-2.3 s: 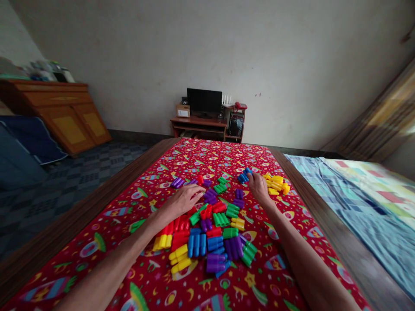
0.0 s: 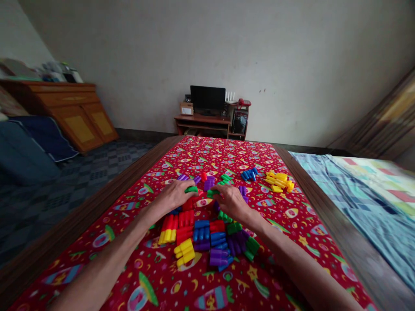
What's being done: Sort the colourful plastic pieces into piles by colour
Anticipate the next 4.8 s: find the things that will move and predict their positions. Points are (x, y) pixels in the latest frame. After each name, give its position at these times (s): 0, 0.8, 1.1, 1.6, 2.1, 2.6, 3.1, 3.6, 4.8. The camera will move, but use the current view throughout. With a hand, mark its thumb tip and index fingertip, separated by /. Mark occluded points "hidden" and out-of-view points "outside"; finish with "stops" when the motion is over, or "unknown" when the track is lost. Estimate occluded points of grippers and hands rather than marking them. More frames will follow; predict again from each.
green plastic piece: (191, 189) hidden hidden (176, 195) stops
green plastic piece: (213, 193) (278, 200) (290, 213) stops
green plastic piece: (251, 248) (251, 248) (251, 248) (254, 246) (242, 196) (245, 188) (236, 198) (284, 198) (296, 211)
green plastic piece: (224, 216) (224, 216) (224, 216) (224, 216) (224, 216) (224, 216) (229, 219) (230, 212) (218, 230)
left hand: (198, 193)/(195, 194) (207, 192)/(210, 194) (199, 195)/(203, 198) (227, 257)/(232, 249) (219, 225)/(221, 227) (216, 201)/(218, 197) (232, 221)/(232, 213) (231, 219)/(238, 201) (211, 207)/(216, 199)
right hand: (215, 197)/(211, 191) (274, 195)/(272, 195) (296, 201)/(292, 196) (253, 249)/(244, 230) (239, 198)/(243, 204) (239, 191)/(239, 192) (234, 203)/(234, 195) (280, 202)/(283, 203) (290, 195)/(284, 192)

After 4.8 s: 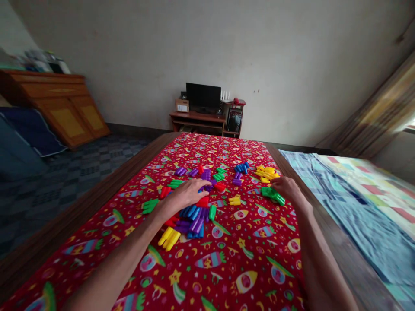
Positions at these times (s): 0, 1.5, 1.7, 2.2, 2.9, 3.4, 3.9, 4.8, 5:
green plastic piece: (213, 213) (221, 208) (225, 206) (225, 199) (279, 208) stops
green plastic piece: (219, 177) (216, 173) (212, 182) (206, 211) stops
red plastic piece: (220, 187) (220, 187) (220, 187) (220, 187) (220, 187) (220, 187) (220, 186) (251, 171) (251, 171)
left hand: (207, 194)/(211, 187) (214, 177)/(221, 172) (209, 183)/(217, 176) (216, 200)/(216, 198) (194, 183)/(197, 184) (191, 188)/(192, 185) stops
right hand: (274, 185)/(270, 182) (221, 211)/(212, 206) (226, 210)/(216, 207) (222, 203)/(219, 200) (277, 191)/(275, 188) (241, 188)/(236, 190) (221, 183)/(220, 187) (254, 168)/(251, 168) (253, 168)/(252, 167)

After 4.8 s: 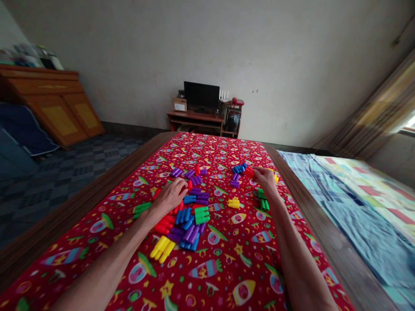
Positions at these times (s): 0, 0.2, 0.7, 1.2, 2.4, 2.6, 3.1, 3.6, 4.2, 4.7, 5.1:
red plastic piece: (249, 173) (249, 173) (240, 195) stops
purple plastic piece: (235, 181) (235, 181) (235, 181) (235, 182) (223, 188) (221, 188) (226, 182) (212, 200) hidden hidden hidden
yellow plastic piece: (233, 203) (233, 203) (233, 203) (233, 203) (233, 203) (233, 203) (233, 203) (232, 204) (230, 205) (262, 181) (257, 180)
left hand: (186, 189)/(186, 190) (186, 189)/(186, 190) (186, 189)/(187, 190) (186, 189)/(187, 191) (186, 189)/(186, 190) (186, 189)/(187, 190) (186, 189)/(188, 191) (190, 187)/(194, 187) (214, 211)/(217, 209) (211, 209)/(215, 209) (211, 207)/(215, 208)
right hand: (252, 169)/(249, 170) (251, 169)/(250, 168) (247, 190)/(244, 191) (240, 180)/(238, 177) (220, 192)/(219, 187) (221, 189)/(218, 191) (224, 182)/(218, 179) (210, 191)/(208, 195) (234, 207)/(229, 202) (263, 170)/(259, 170) (229, 175)/(229, 179)

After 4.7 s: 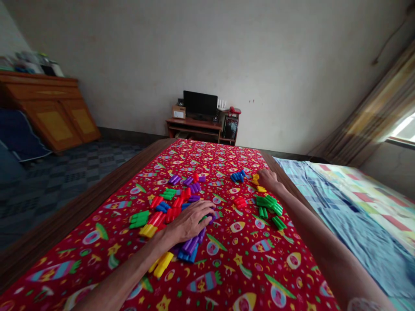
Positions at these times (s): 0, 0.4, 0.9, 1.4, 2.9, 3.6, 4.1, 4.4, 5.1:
yellow plastic piece: (261, 188) (255, 187) (249, 186) stops
red plastic piece: hidden hidden hidden hidden hidden (211, 201) (243, 198) hidden hidden
blue plastic piece: hidden hidden hidden hidden hidden hidden hidden (193, 203) (236, 238)
left hand: (211, 217)/(214, 218) (211, 215)/(214, 217) (169, 192)/(171, 186) (171, 193)/(174, 189) (191, 202)/(194, 198) (206, 202)/(208, 194) (189, 208)/(194, 200) (190, 207)/(197, 199) (236, 248)/(241, 229)
right hand: (261, 177)/(257, 177) (228, 182)/(228, 186) (203, 183)/(200, 182) (232, 228)/(222, 222) unknown

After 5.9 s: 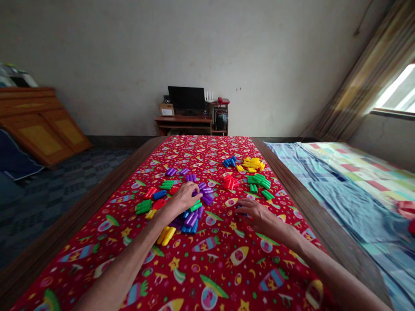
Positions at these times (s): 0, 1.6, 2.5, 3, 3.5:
blue plastic piece: (239, 208) (241, 213) (241, 213) (242, 217) (247, 193)
purple plastic piece: hidden (201, 183) (235, 201) (235, 206) (240, 203)
left hand: (199, 193)/(197, 194) (201, 187)/(202, 186) (239, 207)/(240, 197) (230, 213)/(236, 205) (232, 212)/(239, 205)
right hand: (244, 216)/(235, 215) (239, 183)/(236, 185) (243, 181)/(240, 183) (246, 218)/(244, 214) (248, 201)/(243, 192)

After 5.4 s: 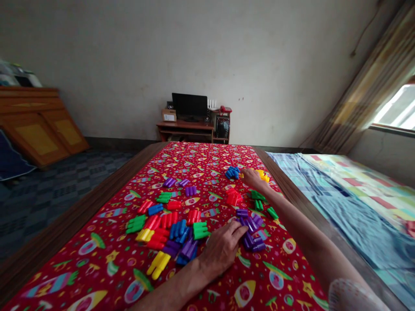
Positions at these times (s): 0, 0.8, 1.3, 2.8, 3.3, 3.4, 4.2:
green plastic piece: (200, 230) (200, 230) (200, 230) (224, 196) (266, 196) stops
left hand: (236, 237)/(248, 229) (236, 238)/(249, 231) (233, 231)/(243, 225) (178, 207)/(180, 203) (173, 202)/(174, 196) (170, 201)/(172, 195) (168, 205)/(174, 197)
right hand: (242, 178)/(240, 177) (260, 175)/(255, 172) (245, 176)/(245, 180) (228, 200)/(229, 202) (272, 199)/(275, 202) (261, 199)/(261, 201) (242, 247)/(240, 229)

